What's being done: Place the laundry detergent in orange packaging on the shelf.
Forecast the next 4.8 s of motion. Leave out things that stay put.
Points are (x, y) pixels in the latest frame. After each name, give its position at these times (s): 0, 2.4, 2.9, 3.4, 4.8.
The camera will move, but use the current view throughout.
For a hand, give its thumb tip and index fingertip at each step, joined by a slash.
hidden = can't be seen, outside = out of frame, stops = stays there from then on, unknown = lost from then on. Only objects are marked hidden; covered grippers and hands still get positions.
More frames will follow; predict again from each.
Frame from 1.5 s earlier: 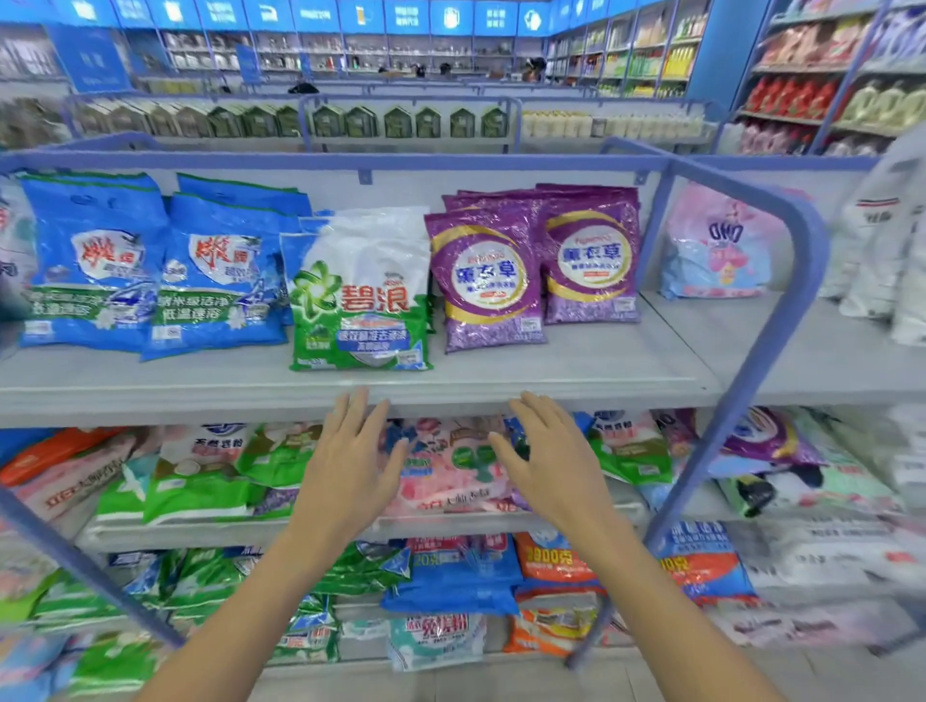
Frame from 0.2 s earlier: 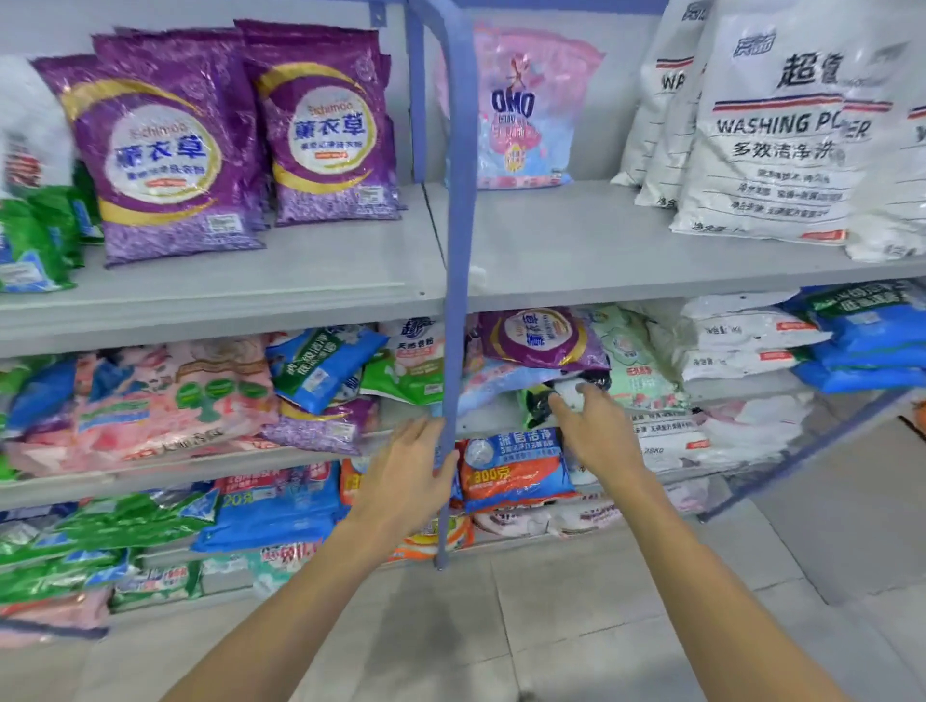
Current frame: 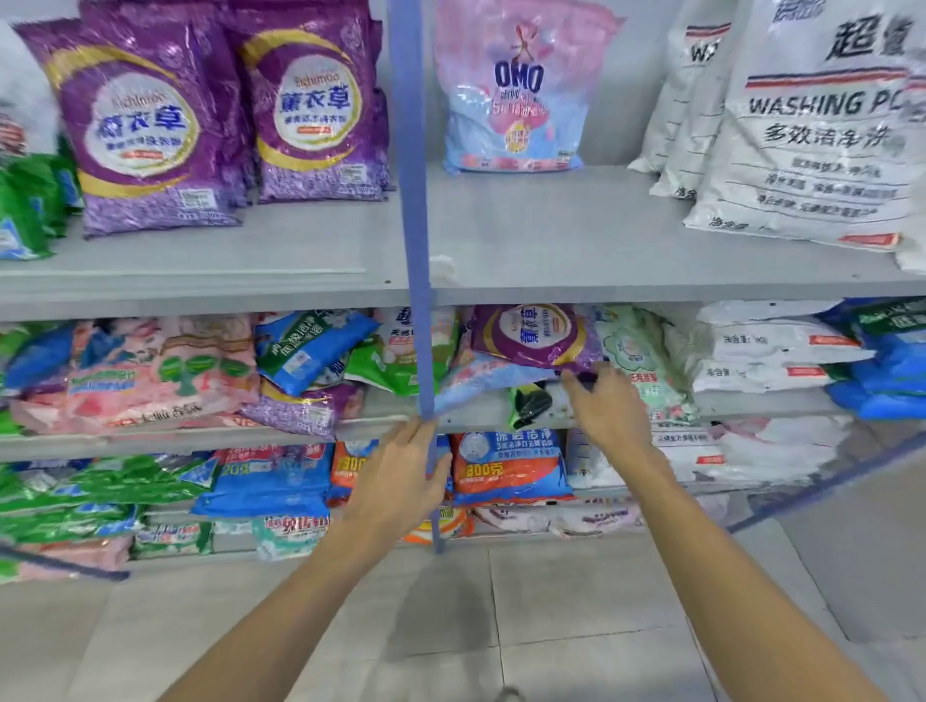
purple lavender detergent bag: (532, 334) hidden (497, 453) (496, 424) (327, 223)
purple lavender detergent bag: (301, 408) hidden (348, 488) (290, 453) (329, 132)

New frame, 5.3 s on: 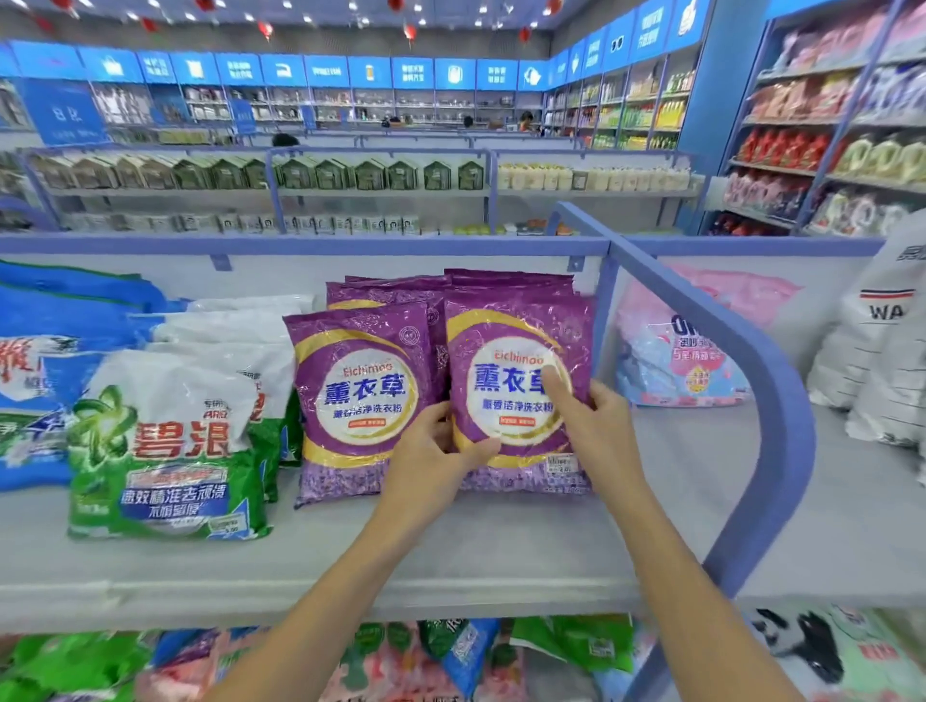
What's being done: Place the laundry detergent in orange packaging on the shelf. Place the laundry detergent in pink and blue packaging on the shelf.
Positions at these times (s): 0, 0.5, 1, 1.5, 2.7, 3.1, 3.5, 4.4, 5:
purple lavender detergent bag: (518, 392) (514, 414) (514, 396) (441, 421) stops
pink and blue OMO detergent bag: (731, 640) (731, 640) (731, 640) (731, 640) (731, 640) (731, 640) (693, 623) (804, 691) outside
left hand: (502, 438)/(474, 404) (523, 499)/(478, 416) (488, 493)/(463, 444) (449, 563)/(424, 513) outside outside outside outside/(709, 700) outside
right hand: (543, 372)/(543, 387) (534, 437)/(552, 405) (517, 489)/(554, 409) (561, 588)/(579, 529) outside (725, 628)/(744, 613) (671, 590)/(687, 594) (812, 650)/(808, 663) outside

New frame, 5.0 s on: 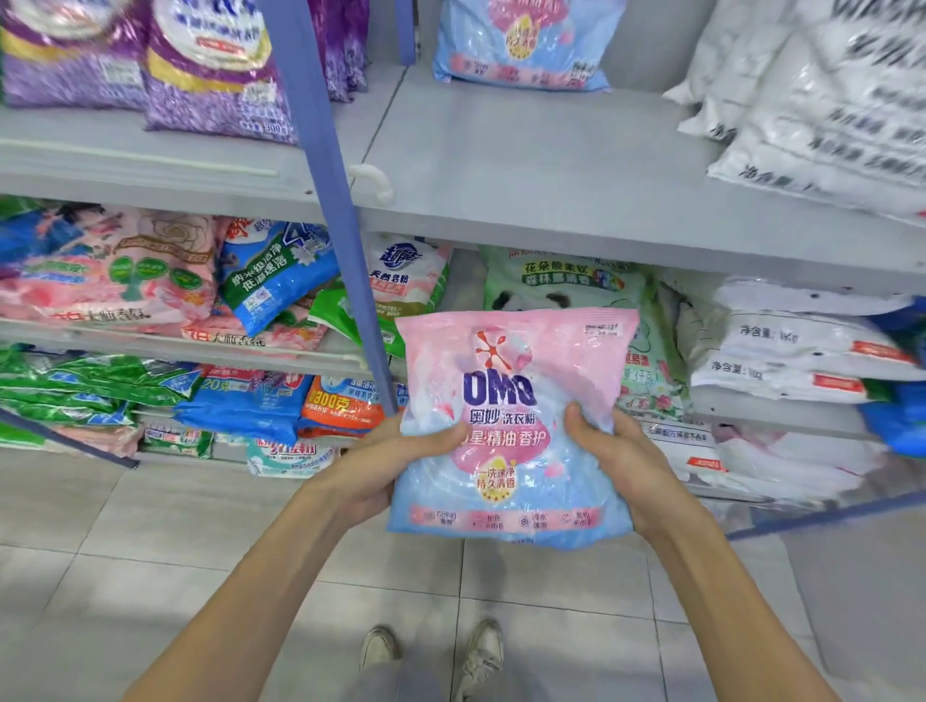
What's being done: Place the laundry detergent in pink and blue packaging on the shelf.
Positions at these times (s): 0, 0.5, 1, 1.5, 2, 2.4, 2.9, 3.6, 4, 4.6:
pink and blue OMO detergent bag: (509, 427) (589, 293) (552, 63) (542, 17) (541, 13) stops
left hand: (468, 436)/(470, 417) (512, 222)/(516, 249) outside outside (515, 14)/outside (515, 129)/(486, 90) (408, 285)/(384, 235) outside (23, 425)/(24, 386) (254, 298)/(234, 272)
right hand: (563, 414)/(546, 411) (711, 245)/(689, 233) outside outside (572, 27)/(606, 17) (567, 126)/(589, 84) (449, 240)/(471, 195) (64, 405)/(137, 350) (181, 364)/(227, 338) (280, 245)/(313, 252)

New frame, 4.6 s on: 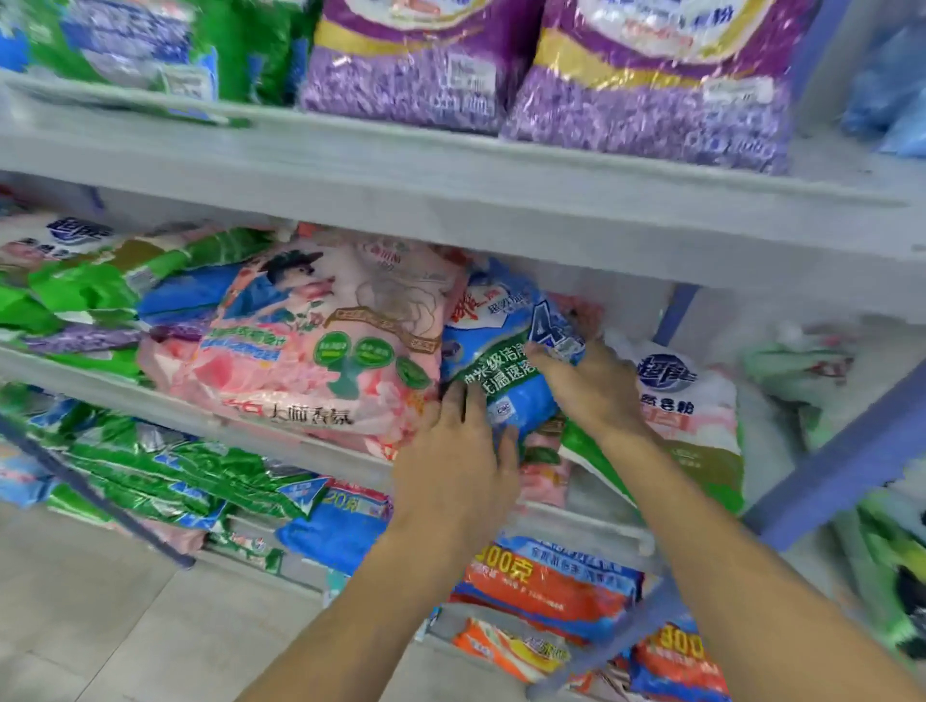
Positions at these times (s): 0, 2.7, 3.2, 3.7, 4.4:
blue Diao detergent bag: (503, 350) hidden (265, 465) (117, 556) outside
purple lavender detergent bag: hidden hidden (574, 417) (600, 554) hidden

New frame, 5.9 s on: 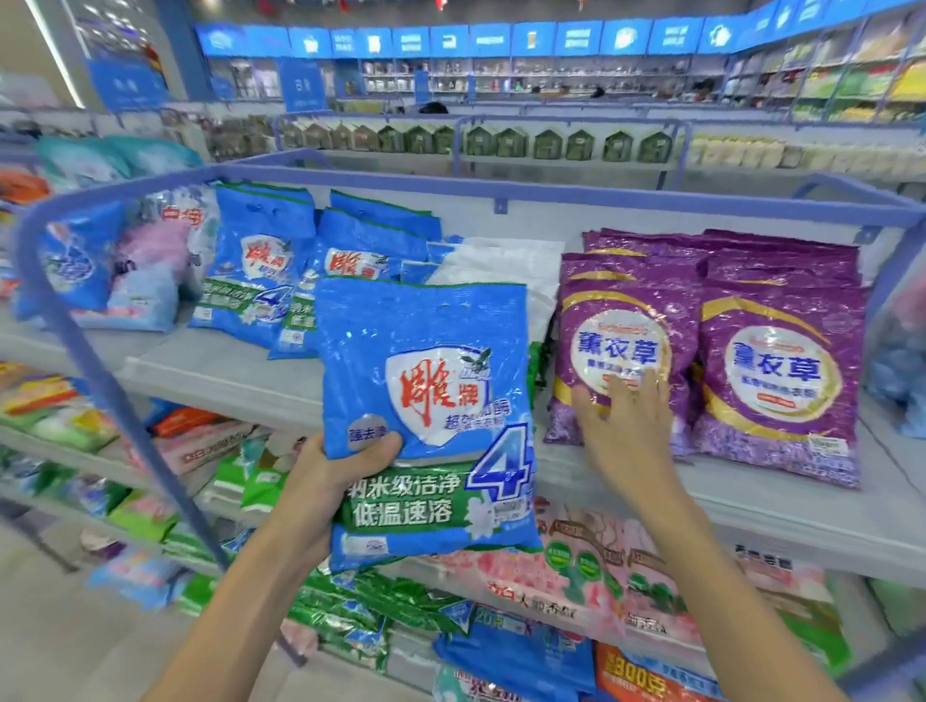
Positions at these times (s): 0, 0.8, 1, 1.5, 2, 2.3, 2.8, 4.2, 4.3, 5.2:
blue Diao detergent bag: (430, 420) (216, 334) (197, 272) (210, 277) (225, 268) (216, 276) (208, 272) stops
purple lavender detergent bag: (622, 362) (335, 345) stops
blue Diao detergent bag: (72, 261) (72, 261) (72, 261) (72, 261) (72, 261) (72, 261) (72, 261) (60, 253) (56, 262) outside
pink and blue OMO detergent bag: (145, 275) (145, 275) (145, 275) (145, 275) (145, 275) (145, 275) (145, 275) (145, 275) (145, 275) (99, 283)
left hand: (406, 457)/(406, 430) (167, 301)/(191, 318) (154, 236)/(165, 249) (205, 352)/(208, 299) (224, 346)/(193, 279) (205, 343)/(178, 280) (148, 368)/(151, 333) (7, 256)/(41, 274) (11, 259)/(47, 277) outside
right hand: (563, 385)/(585, 365) (245, 305)/(260, 305) (223, 241)/(226, 253) (196, 357)/(255, 281) (225, 340)/(258, 273) (231, 342)/(251, 287) (178, 366)/(218, 330) (45, 260)/(79, 271) (55, 268)/(76, 272) (68, 286)/(102, 295)

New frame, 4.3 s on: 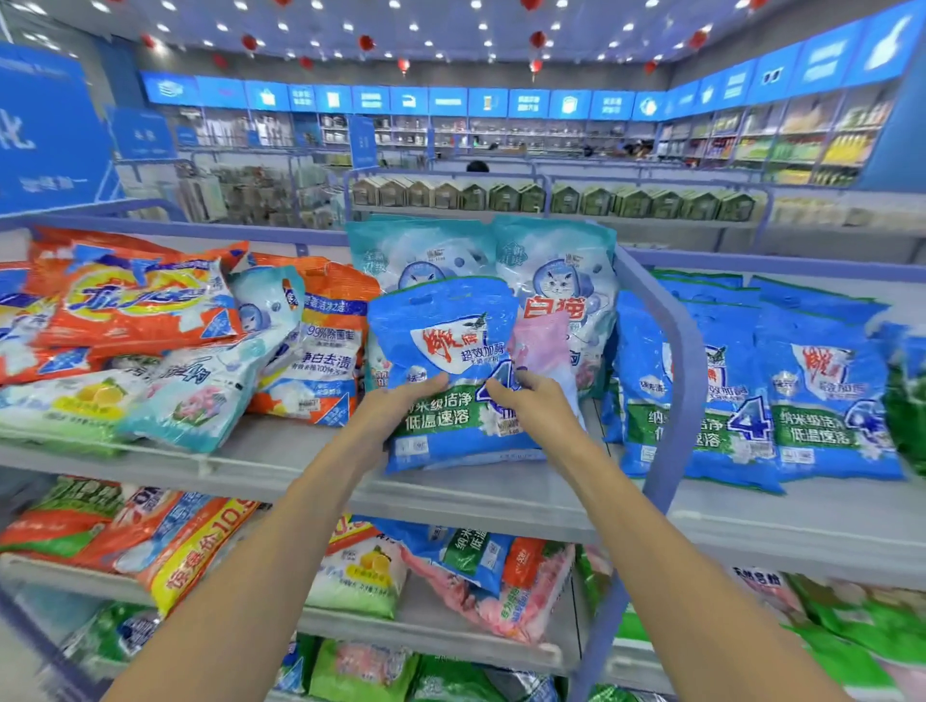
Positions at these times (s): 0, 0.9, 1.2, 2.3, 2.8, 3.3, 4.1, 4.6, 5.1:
blue Diao detergent bag: (449, 373) (344, 405) (282, 447) (915, 629) (866, 422) (878, 409) (878, 410) (878, 410) hidden
pink and blue OMO detergent bag: (544, 355) (502, 396) (486, 396) outside outside outside outside outside outside
left hand: (454, 381)/(439, 394) (287, 377)/(316, 396) (204, 426)/(252, 443) (872, 566)/(821, 552) (842, 384)/(806, 396) (850, 382)/(796, 371) outside outside outside
right hand: (488, 386)/(492, 387) (509, 408)/(529, 415) (497, 428)/(515, 408) outside outside outside outside outside outside

